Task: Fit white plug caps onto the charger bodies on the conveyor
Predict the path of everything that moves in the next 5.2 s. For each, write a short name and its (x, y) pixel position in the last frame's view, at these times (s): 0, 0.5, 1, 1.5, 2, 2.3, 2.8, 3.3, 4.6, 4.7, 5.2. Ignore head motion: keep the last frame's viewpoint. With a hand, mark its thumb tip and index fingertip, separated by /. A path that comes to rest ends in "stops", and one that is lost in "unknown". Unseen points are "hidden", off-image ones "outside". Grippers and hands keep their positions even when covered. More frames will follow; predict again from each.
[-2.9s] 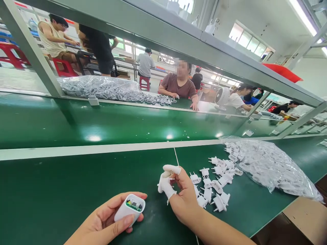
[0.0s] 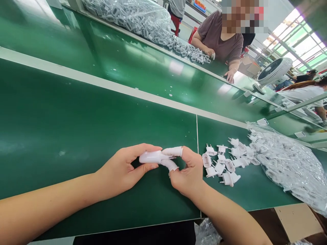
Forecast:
white charger body: (150, 158) (156, 153) (161, 163) (161, 158) (158, 154) (160, 155) (144, 154) hidden (102, 61) stops
white two-pin plug cap: (163, 157) (160, 138) (165, 145) (164, 143) (159, 152) (160, 147) (141, 143) hidden (97, 52) stops
white charger body: (262, 122) (262, 122) (262, 122) (262, 122) (262, 122) (262, 122) (262, 122) (262, 122) (282, 112) outside (175, 154)
white two-pin plug cap: hidden hidden hidden hidden hidden hidden hidden hidden hidden (190, 137) (186, 144)
left hand: (157, 161)/(161, 153) (160, 149)/(164, 143) (157, 175)/(160, 148) (155, 164)/(158, 147) (149, 155)/(153, 149) (155, 159)/(152, 148) (153, 153)/(152, 143) unknown
right hand: (166, 158)/(163, 153) (156, 165)/(164, 143) (167, 169)/(166, 150) (165, 165)/(166, 151) (161, 161)/(164, 146) (165, 158)/(165, 146) (160, 159)/(161, 147) (211, 157)/(206, 144) (189, 144)/(182, 136) (190, 140)/(185, 131) (183, 155)/(183, 131)

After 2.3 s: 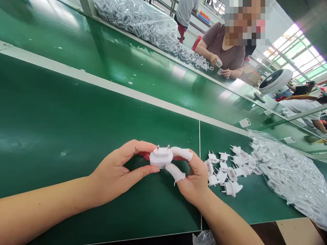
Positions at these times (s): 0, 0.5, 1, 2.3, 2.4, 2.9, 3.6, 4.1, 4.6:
white charger body: (161, 159) (144, 157) hidden (110, 64) stops
white two-pin plug cap: (162, 152) (143, 146) hidden (106, 54) stops
white charger body: (245, 123) (245, 123) (245, 123) (226, 110) (225, 106) (181, 160) (163, 156) (161, 156) (162, 158)
white two-pin plug cap: hidden hidden hidden hidden (193, 143) (191, 150) (178, 154) (175, 157) (174, 158)
left hand: (158, 165)/(156, 153) (156, 157)/(154, 147) unknown
right hand: (168, 164)/(169, 151) (162, 164)/(164, 151) (213, 164)/(208, 150) (192, 150)/(185, 141) (193, 145)/(188, 137) (187, 161)/(188, 137) (176, 159)/(177, 148) (178, 160)/(175, 154) (176, 161)/(172, 156)

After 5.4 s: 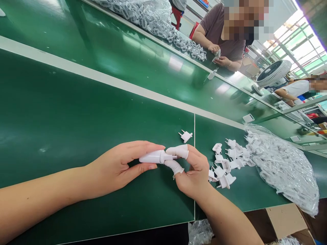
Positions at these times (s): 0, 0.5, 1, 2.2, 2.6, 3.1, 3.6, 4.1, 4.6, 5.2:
white charger body: (151, 157) (152, 161) (155, 149) (154, 159) (147, 161) (137, 102) (134, 70) (111, 59) stops
white two-pin plug cap: (164, 157) (167, 160) (161, 136) (159, 171) (151, 155) (137, 93) (132, 63) (105, 49) stops
white charger body: (248, 118) (248, 118) (248, 118) (248, 118) (248, 118) (248, 118) (248, 118) (223, 101) (221, 146) (161, 150)
white two-pin plug cap: (185, 136) (185, 136) (185, 136) (185, 136) (185, 136) (185, 136) (177, 140) (161, 150) (184, 138) (175, 146)
left hand: (153, 163)/(165, 151) (149, 164)/(166, 154) (158, 149)/(165, 139) (147, 171)/(158, 148) (147, 155)/(163, 151) (159, 106)/(154, 101) (155, 68)/(141, 62) (209, 105)/(202, 96) (176, 121)/(172, 117) (168, 153)/(168, 145)
right hand: (170, 157)/(165, 156) (169, 160)/(162, 159) (155, 166)/(168, 141) (168, 160)/(162, 155) (157, 170)/(163, 148) (183, 141)/(184, 130) (179, 149)/(172, 138) (166, 159)/(160, 155) (181, 141)/(181, 130) (174, 150)/(176, 139)

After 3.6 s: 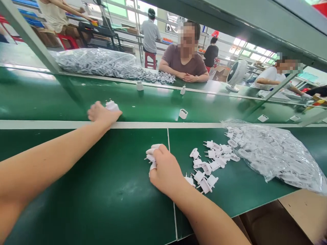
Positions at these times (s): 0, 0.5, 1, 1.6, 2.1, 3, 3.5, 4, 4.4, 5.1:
white charger body: (113, 109) (91, 108) (91, 108) (91, 108) (91, 108) (91, 108) hidden hidden hidden hidden
white two-pin plug cap: (110, 104) (85, 102) (85, 102) (85, 102) (85, 102) (85, 102) hidden hidden hidden hidden
white charger body: (183, 114) (177, 111) (131, 149) (114, 173) (114, 172) (119, 173) (119, 174) (122, 176) (120, 176) (108, 175)
white two-pin plug cap: (151, 157) (138, 172) (151, 154) (137, 164) (137, 163) (132, 170) (132, 172) (134, 173) (138, 171) (128, 171)
left hand: (122, 104)/(111, 103) (182, 115)/(175, 110) (139, 141)/(141, 138) (129, 173)/(139, 165) (126, 171)/(133, 166) (131, 176)/(135, 168) (131, 178)/(136, 169) (133, 179)/(138, 171) (134, 178)/(139, 171) (117, 180)/(128, 166)
right hand: (154, 166)/(145, 157) (143, 179)/(138, 177) (147, 158)/(147, 148) (134, 168)/(138, 157) (136, 166)/(136, 162) (135, 170)/(132, 167) (136, 171)/(131, 170) (140, 174)/(134, 172) (137, 174)/(138, 168) (128, 177)/(131, 164)

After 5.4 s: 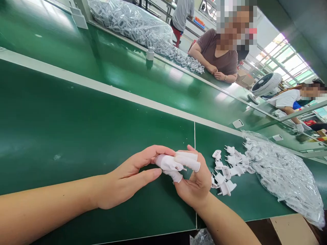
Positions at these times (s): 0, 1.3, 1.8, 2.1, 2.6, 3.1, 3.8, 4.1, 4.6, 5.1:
white charger body: (165, 162) (143, 154) (135, 90) (124, 83) (99, 67) stops
white two-pin plug cap: (176, 165) (151, 153) (141, 85) (127, 77) (96, 57) stops
white charger body: (238, 124) (238, 124) (238, 124) (238, 124) (238, 124) (227, 113) (178, 162) (168, 157) (163, 156) (162, 157)
white two-pin plug cap: hidden hidden hidden hidden (191, 138) (189, 141) (184, 147) (177, 154) (171, 156) (173, 157)
left hand: (160, 166)/(175, 156) (163, 160)/(164, 156) (163, 100)/(152, 94) unknown
right hand: (173, 165)/(176, 160) (165, 167)/(165, 161) (206, 156)/(210, 144) (207, 155)/(206, 145) (189, 154)/(188, 143) (189, 152)/(187, 146) (184, 151)/(184, 140) (176, 156)/(178, 145) (173, 159)/(172, 151) (177, 158)/(175, 154)

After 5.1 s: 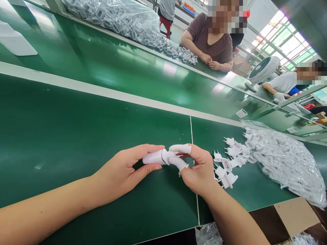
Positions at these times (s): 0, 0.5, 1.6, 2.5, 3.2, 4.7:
white charger body: (153, 158) (151, 159) (152, 165) (154, 173) (154, 172) (133, 75)
white two-pin plug cap: (166, 157) (164, 158) (166, 163) (166, 171) (166, 166) (128, 67)
left hand: (160, 165)/(164, 152) (159, 165)/(163, 152) (158, 167)/(164, 154) (149, 167)/(155, 159) (152, 163)/(157, 152) (160, 80)/(147, 79)
right hand: (171, 157)/(168, 153) (169, 158)/(164, 156) (164, 166)/(164, 154) (148, 182)/(154, 160) (156, 171)/(157, 154) (210, 148)/(206, 137)

